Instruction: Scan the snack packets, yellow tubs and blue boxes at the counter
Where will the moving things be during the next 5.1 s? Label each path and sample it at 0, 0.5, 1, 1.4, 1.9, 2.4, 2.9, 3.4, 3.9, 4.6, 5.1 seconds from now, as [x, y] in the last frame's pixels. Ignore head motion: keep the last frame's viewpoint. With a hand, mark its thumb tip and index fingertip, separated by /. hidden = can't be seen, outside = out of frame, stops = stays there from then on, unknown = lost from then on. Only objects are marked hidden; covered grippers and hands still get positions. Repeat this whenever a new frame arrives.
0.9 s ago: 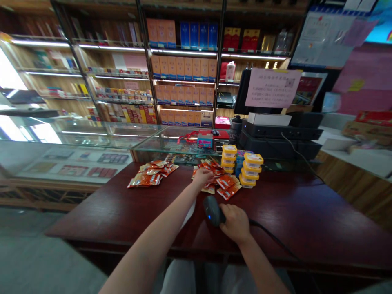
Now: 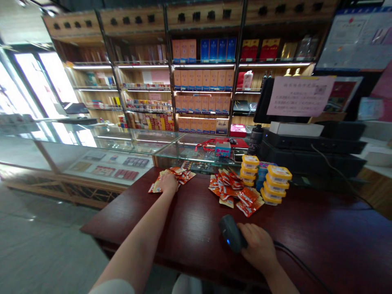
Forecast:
dark gray barcode scanner: [232, 234] [234, 236] [228, 223] [219, 214] [215, 212] [224, 231] stops
orange snack packet: hidden [172, 185] [189, 190] [190, 196] [191, 197] [191, 197] [222, 188] hidden hidden hidden hidden
orange snack packet: hidden hidden hidden hidden hidden hidden hidden hidden hidden [164, 184] [183, 195]
left hand: [175, 178]/[175, 179] [178, 184]/[179, 187] [185, 194]/[183, 194] [180, 193]/[180, 196] [181, 193]/[181, 196] [181, 192]/[180, 196] [216, 184]/[215, 185] [241, 191]/[241, 192] unknown
right hand: [247, 242]/[237, 228] [248, 244]/[238, 231] [233, 236]/[229, 227] [215, 228]/[213, 213] [211, 226]/[209, 215] [236, 243]/[230, 230] stops

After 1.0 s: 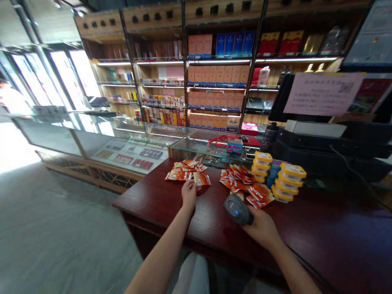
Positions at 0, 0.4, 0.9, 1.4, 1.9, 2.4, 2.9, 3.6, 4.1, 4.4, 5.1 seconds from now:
dark gray barcode scanner: [238, 210] [231, 200] [228, 198] [234, 217] [234, 217] [236, 217] [235, 218] [235, 219] [235, 217] [237, 211] [227, 199]
orange snack packet: [202, 179] [203, 184] [204, 185] [203, 185] [233, 179] hidden hidden hidden hidden hidden hidden
orange snack packet: hidden hidden hidden hidden hidden hidden hidden [179, 172] [195, 183] [205, 182] [204, 183]
left hand: [198, 182]/[196, 182] [195, 180]/[194, 183] [195, 180]/[194, 184] [195, 180]/[194, 183] [227, 175]/[227, 176] [251, 184]/[251, 185] unknown
right hand: [243, 221]/[238, 214] [227, 212]/[225, 200] [224, 209]/[222, 200] [244, 228]/[239, 217] [246, 228]/[241, 216] [246, 227]/[242, 216] [246, 228]/[241, 218] [247, 229]/[240, 216] [246, 228]/[240, 216] [244, 224]/[240, 214] [222, 208]/[222, 200]

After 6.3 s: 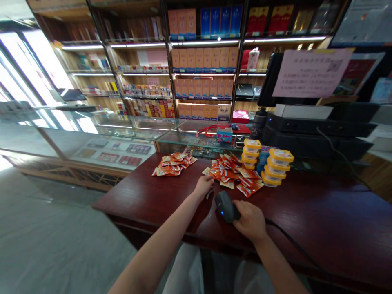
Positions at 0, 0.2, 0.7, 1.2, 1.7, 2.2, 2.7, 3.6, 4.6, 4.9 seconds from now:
dark gray barcode scanner: [227, 207] [227, 208] [226, 210] [227, 210] [225, 208] [220, 189] [218, 189] [222, 205] [223, 207] [222, 208]
orange snack packet: hidden hidden hidden hidden [186, 168] [190, 171] [190, 171] [212, 170] hidden hidden
left hand: [216, 181]/[216, 180] [209, 181]/[210, 178] [174, 157]/[172, 158] [175, 155]/[170, 155] [186, 172]/[182, 177] [189, 177]/[186, 181] [188, 178]/[185, 182] [209, 172]/[207, 173] [194, 169]/[195, 168] [174, 159]/[167, 159]
right hand: [235, 216]/[231, 205] [236, 217]/[231, 205] [237, 215]/[230, 206] [238, 215]/[230, 206] [236, 216]/[230, 204] [216, 201]/[216, 191] [214, 199]/[214, 192] [232, 213]/[227, 204] stops

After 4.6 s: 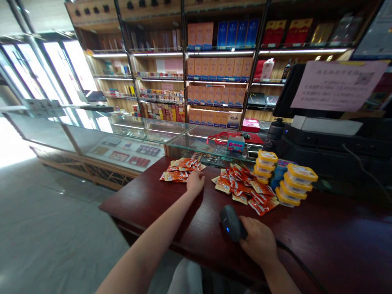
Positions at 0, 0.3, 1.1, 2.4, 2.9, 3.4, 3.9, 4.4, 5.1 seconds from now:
dark gray barcode scanner: [233, 223] [232, 224] [232, 222] [221, 214] [229, 220] [229, 220] [230, 222] [230, 225] [228, 217]
orange snack packet: hidden hidden [181, 167] [195, 183] [209, 182] hidden hidden hidden hidden
left hand: [203, 177]/[204, 175] [183, 164]/[176, 163] [182, 167]/[177, 165] [186, 180]/[185, 181] [200, 176]/[198, 178] unknown
right hand: [245, 234]/[238, 222] [245, 232]/[237, 221] [244, 232]/[238, 221] [226, 228]/[225, 219] [239, 231]/[234, 220] [240, 231]/[235, 220] [242, 231]/[235, 220] [241, 232]/[235, 223] [235, 228]/[230, 219]

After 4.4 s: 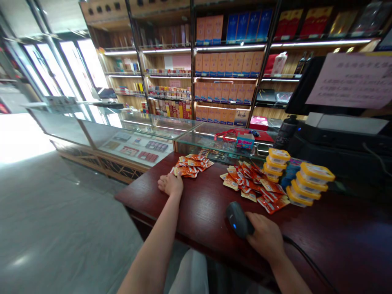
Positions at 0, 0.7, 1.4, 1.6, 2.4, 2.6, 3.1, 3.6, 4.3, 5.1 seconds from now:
dark gray barcode scanner: [239, 220] [237, 212] [217, 197] [219, 199] [235, 211] stops
orange snack packet: hidden [199, 173] [199, 176] [200, 177] [213, 170] [227, 170] [232, 169] hidden hidden hidden
left hand: [178, 173]/[173, 177] [189, 171]/[187, 173] [190, 171]/[189, 173] [189, 172]/[189, 173] [201, 167]/[200, 168] [218, 165]/[219, 166] [230, 168]/[226, 165] [203, 162]/[203, 159] [198, 156]/[199, 158] [208, 176]/[202, 171]
right hand: [250, 227]/[243, 219] [244, 223]/[239, 214] [217, 209]/[216, 201] [220, 212]/[219, 202] [245, 222]/[241, 212] [246, 222]/[242, 212] [246, 223]/[241, 214] [247, 223]/[241, 215] [247, 221]/[241, 215] [247, 224]/[242, 212]

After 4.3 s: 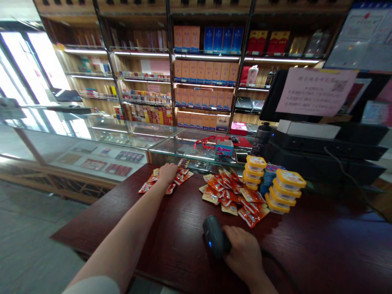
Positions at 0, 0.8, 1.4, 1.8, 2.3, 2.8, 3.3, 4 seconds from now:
dark gray barcode scanner: [216, 237] [219, 236] [207, 211] [205, 216] [213, 228] stops
orange snack packet: hidden [179, 188] [183, 189] [183, 189] [187, 190] [211, 182] hidden hidden
left hand: [175, 170]/[176, 171] [185, 194]/[179, 187] [188, 197]/[184, 190] [188, 197]/[184, 189] [190, 195]/[183, 190] [213, 186]/[213, 183] [214, 184]/[213, 180] [185, 175]/[184, 173]
right hand: [229, 245]/[223, 237] [229, 249]/[224, 235] [198, 227]/[201, 220] [203, 232]/[206, 221] [225, 242]/[220, 229] stops

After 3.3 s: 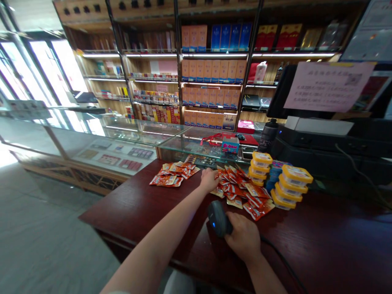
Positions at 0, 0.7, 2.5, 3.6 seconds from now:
dark gray barcode scanner: [220, 219] [219, 220] [210, 202] [218, 214]
left hand: [219, 178]/[219, 175] [192, 170]/[191, 168] unknown
right hand: [230, 230]/[225, 219] [231, 230]/[224, 219] [204, 214]/[206, 207] [226, 226]/[223, 217]

